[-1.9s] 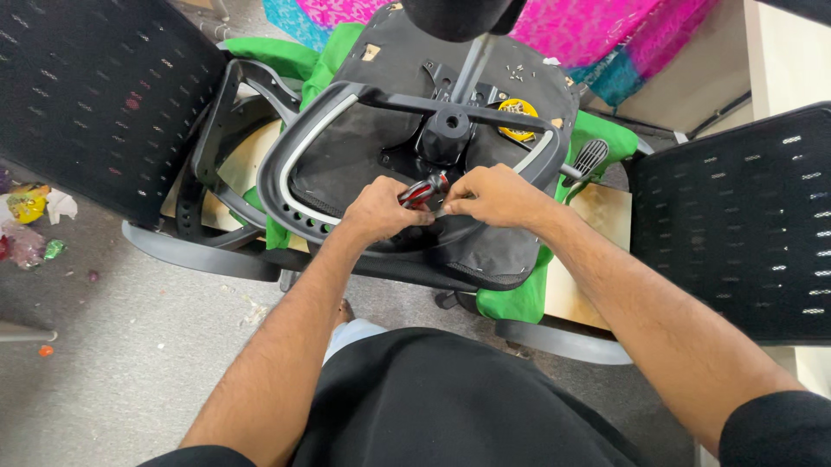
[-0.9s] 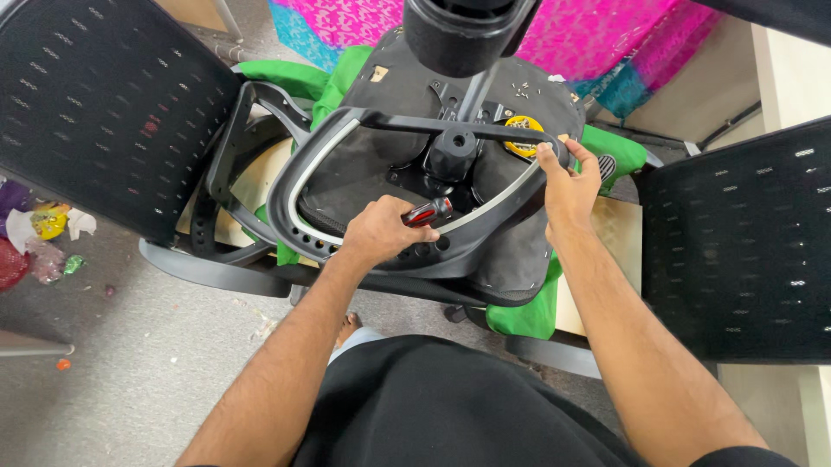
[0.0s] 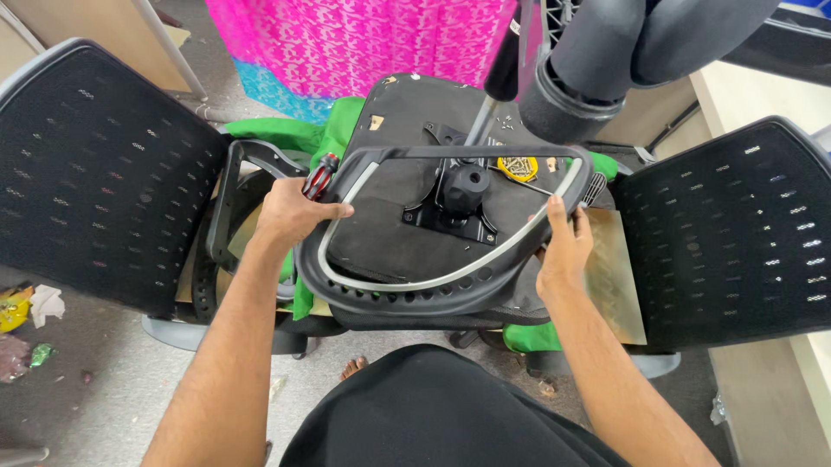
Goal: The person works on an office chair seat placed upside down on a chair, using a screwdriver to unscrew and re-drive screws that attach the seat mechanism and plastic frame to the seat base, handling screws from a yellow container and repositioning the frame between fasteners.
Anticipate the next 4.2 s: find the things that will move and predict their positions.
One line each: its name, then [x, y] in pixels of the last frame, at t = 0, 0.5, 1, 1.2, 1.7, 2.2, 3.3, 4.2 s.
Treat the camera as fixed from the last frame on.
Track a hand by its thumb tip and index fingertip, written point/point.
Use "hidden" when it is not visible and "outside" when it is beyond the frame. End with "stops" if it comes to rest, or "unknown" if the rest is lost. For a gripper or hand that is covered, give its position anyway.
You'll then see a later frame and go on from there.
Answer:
red and black screwdriver: [317, 182] [350, 139] [351, 140] [367, 146] [374, 200] [388, 208] [367, 194] [275, 230]
black plastic armrest frame with holes: [431, 231] [511, 168] [550, 174] [534, 173] [484, 194] [483, 199] [495, 224] [421, 183]
left hand: [349, 215]/[317, 213] [379, 187]/[349, 144] [355, 171]/[349, 130] [376, 160]/[360, 135] [362, 195]/[368, 184] [364, 207]/[382, 188] [388, 197]/[381, 203] [303, 211]/[302, 230]
right hand: [554, 202]/[558, 199] [721, 212]/[654, 161] [765, 197]/[725, 186] [746, 188]/[703, 188] [608, 238]/[584, 220] [599, 267]/[581, 229] [590, 311]/[584, 280] [550, 180]/[545, 146]

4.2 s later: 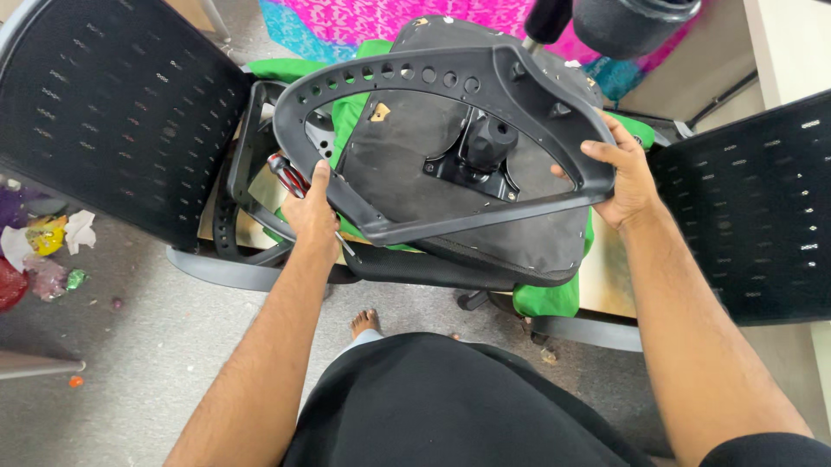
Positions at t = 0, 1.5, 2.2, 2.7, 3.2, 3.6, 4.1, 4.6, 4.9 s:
red and black screwdriver: [293, 182] [343, 165] [363, 156] [371, 166] [381, 150] [410, 169] [413, 175] [468, 203] [488, 212]
black plastic armrest frame with holes: [448, 143] [463, 158] [483, 162] [475, 148] [465, 142] [469, 148] [478, 151] [455, 159] [447, 161]
left hand: [323, 164]/[321, 184] [338, 122]/[348, 162] [389, 173]/[373, 165] [391, 186]/[378, 180] [393, 158]/[377, 164] [414, 180]/[397, 172] [420, 185]/[402, 181] [469, 208]/[459, 201] [480, 221]/[473, 212]
right hand: [586, 148]/[585, 111] [518, 265]/[547, 227] [567, 239]/[590, 198] [567, 212]/[577, 196] [557, 207]/[604, 182] [567, 212]/[580, 197] [563, 209]/[571, 202] [602, 198]/[601, 189] [605, 206]/[601, 197]

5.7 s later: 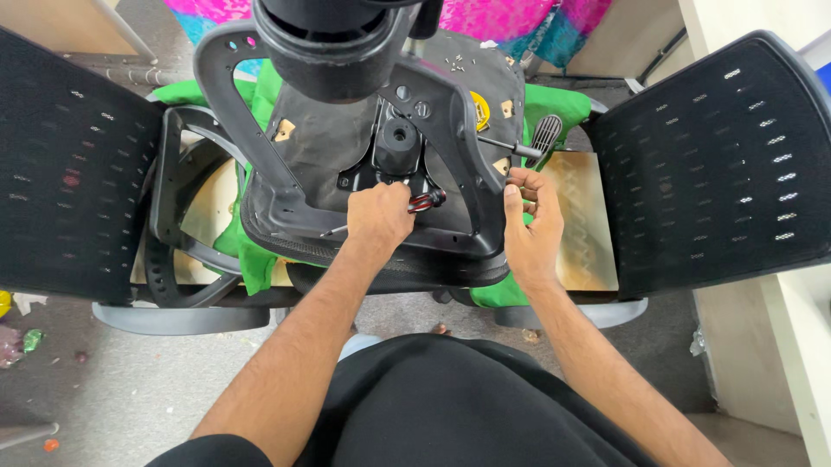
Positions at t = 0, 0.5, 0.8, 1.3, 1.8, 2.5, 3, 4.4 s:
red and black screwdriver: [419, 204] [422, 197] [341, 175] [228, 146] [251, 162] [274, 155] [278, 144] [289, 215]
black plastic armrest frame with holes: [364, 149] [362, 147] [348, 128] stops
black office chair seat with wheeled base: [390, 149] [390, 149] [390, 149] [395, 143] [399, 146] [401, 151] [408, 154] [370, 140]
left hand: [408, 210]/[398, 205] [413, 208]/[400, 198] [341, 187]/[326, 175] [243, 152]/[241, 164] [262, 170]/[255, 177] [286, 166]/[283, 173] [292, 158]/[290, 169] [308, 220]/[319, 223]
right hand: [511, 189]/[512, 173] [509, 202]/[537, 177] [476, 200]/[481, 192] [393, 144]/[450, 155] [436, 92]/[453, 137] outside/[499, 12] [464, 1]/outside outside

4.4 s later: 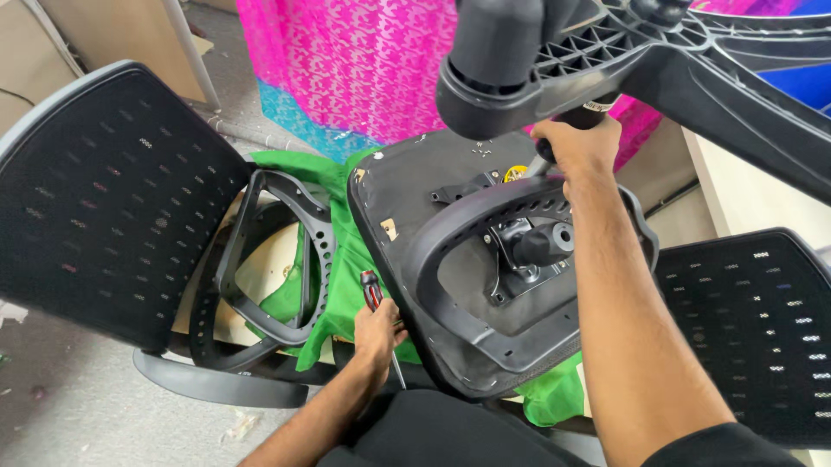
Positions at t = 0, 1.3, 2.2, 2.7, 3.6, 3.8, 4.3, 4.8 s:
red and black screwdriver: [374, 297] [328, 233] [328, 252] [344, 276] [518, 261] [516, 256] [485, 224] [392, 218]
black plastic armrest frame with holes: [519, 270] [519, 270] [519, 270] [519, 270] [566, 254] [569, 254] [573, 289] [487, 314]
black office chair seat with wheeled base: [474, 253] [453, 237] [460, 233] [459, 239] stops
left hand: [392, 306]/[397, 309] [340, 242]/[330, 244] [341, 258]/[337, 272] [359, 280]/[337, 279] [541, 273]/[542, 278] [539, 268]/[540, 273] [503, 237]/[512, 246] [401, 238]/[404, 249]
right hand: [537, 126]/[555, 119] [496, 130]/[557, 128] [514, 148]/[535, 132] [518, 151]/[553, 125] [576, 286]/[594, 285] [584, 288]/[594, 286] [574, 355]/[583, 361] [516, 387]/[510, 395]

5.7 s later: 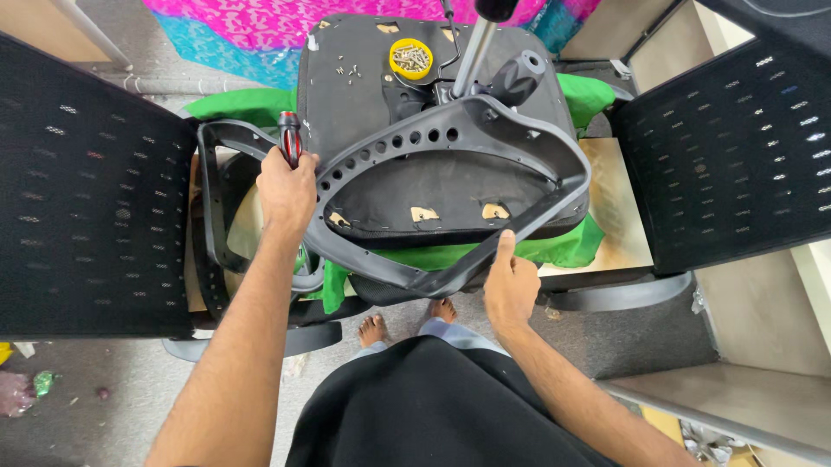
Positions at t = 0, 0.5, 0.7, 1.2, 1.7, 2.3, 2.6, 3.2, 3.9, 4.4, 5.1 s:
red and black screwdriver: [292, 145] [288, 156] [360, 188] [392, 190] [346, 184] [293, 234] [300, 216] [292, 214] [297, 214] stops
left hand: [308, 156]/[301, 168] [305, 155]/[296, 166] [379, 193]/[370, 203] [415, 202]/[413, 213] [368, 178]/[366, 185] [313, 214]/[312, 240] [322, 209]/[318, 225] [319, 210]/[315, 223] [326, 215]/[320, 224] stops
right hand: [509, 235]/[494, 278] [460, 203]/[460, 209] [405, 213]/[403, 189] [427, 211]/[427, 197] [461, 196]/[463, 191] [408, 209]/[408, 203] [401, 206]/[400, 202] [375, 207]/[372, 197] [340, 211]/[337, 207] [345, 207]/[345, 204] [346, 209]/[344, 204]

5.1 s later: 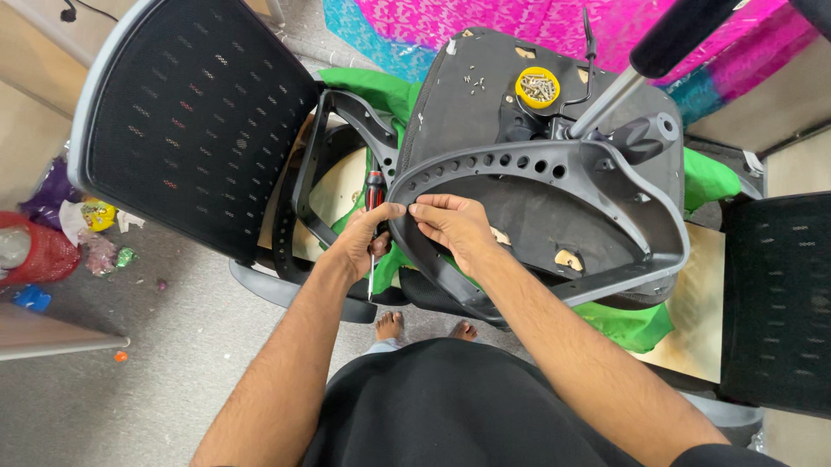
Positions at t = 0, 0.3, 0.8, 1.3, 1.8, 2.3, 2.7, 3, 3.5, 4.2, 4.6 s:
red and black screwdriver: [375, 198] [375, 197] [377, 193] [381, 180] [428, 136] [486, 172] [466, 201] [467, 201] [456, 208] [443, 182] [432, 186]
left hand: [400, 208]/[390, 217] [400, 208]/[388, 214] [402, 203]/[395, 211] [408, 209]/[396, 211] [406, 208]/[403, 213] [400, 205]/[401, 208] [400, 206]/[401, 214] [401, 207]/[402, 215] [400, 208]/[401, 215] [395, 195]/[387, 203] [396, 191]/[391, 205]
right hand: [418, 209]/[417, 203] [415, 206]/[418, 204] [427, 205]/[424, 195] [362, 191]/[392, 181] [437, 116]/[445, 103] [472, 179]/[515, 131] [454, 210]/[489, 164] [454, 212]/[490, 166] [469, 219]/[481, 178] [434, 195]/[463, 169] [428, 202]/[451, 177]

